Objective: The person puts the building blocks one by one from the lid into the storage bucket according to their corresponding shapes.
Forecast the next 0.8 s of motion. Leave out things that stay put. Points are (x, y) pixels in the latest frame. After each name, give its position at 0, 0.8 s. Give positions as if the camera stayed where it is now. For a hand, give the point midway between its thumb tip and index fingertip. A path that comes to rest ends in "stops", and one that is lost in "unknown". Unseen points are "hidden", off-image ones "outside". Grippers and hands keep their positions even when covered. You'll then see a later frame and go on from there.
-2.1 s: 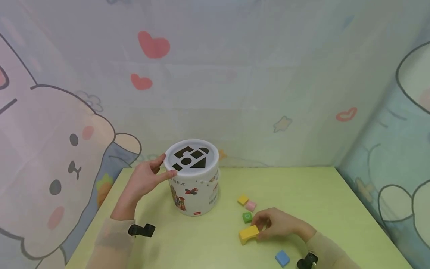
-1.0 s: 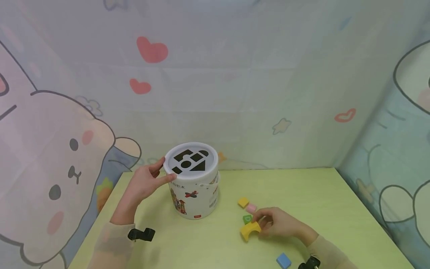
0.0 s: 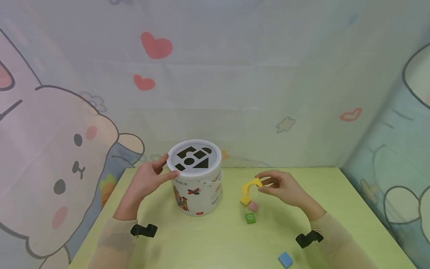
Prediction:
yellow arch block: (251, 185) (223, 153)
right hand: (254, 181) (226, 150)

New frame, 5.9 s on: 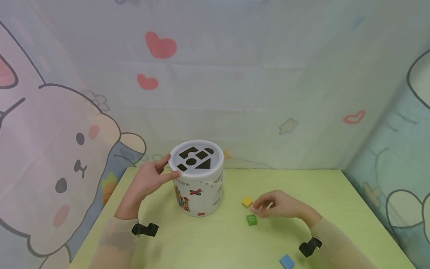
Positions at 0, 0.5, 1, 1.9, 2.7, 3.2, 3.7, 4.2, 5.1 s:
blue square block: (287, 262) (287, 262) (287, 262) (286, 261) (277, 235) (269, 210) (252, 193) (239, 188) (203, 161)
right hand: (252, 206) (275, 237) (281, 249) (282, 251) (274, 227) (266, 205) (250, 189) (237, 184) (204, 158)

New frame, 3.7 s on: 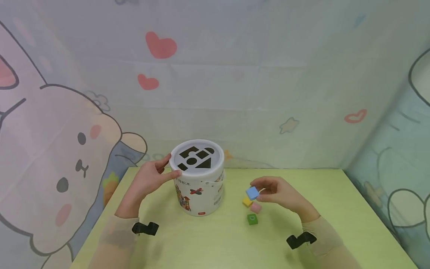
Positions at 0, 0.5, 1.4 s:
blue square block: (253, 193) (239, 187) (203, 160)
right hand: (251, 189) (238, 183) (204, 158)

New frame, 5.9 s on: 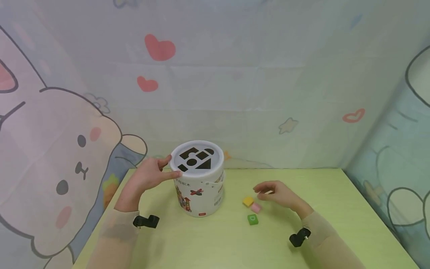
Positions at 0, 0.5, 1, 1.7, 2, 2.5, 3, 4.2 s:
green cube block: (253, 219) (253, 219) (253, 219) (252, 220) (252, 221) (253, 220) (252, 204) (231, 167)
right hand: (252, 189) (251, 210) (251, 213) (250, 215) (251, 216) (251, 214) (250, 200) (229, 163)

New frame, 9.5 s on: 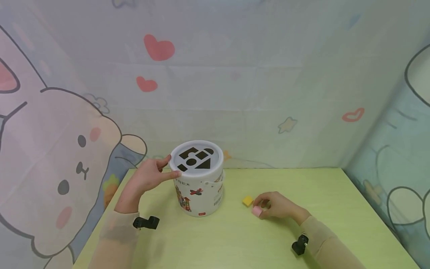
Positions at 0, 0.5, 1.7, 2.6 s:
pink semicircle block: (257, 211) (257, 212) (260, 200) (240, 156)
right hand: (252, 207) (253, 207) (254, 195) (234, 155)

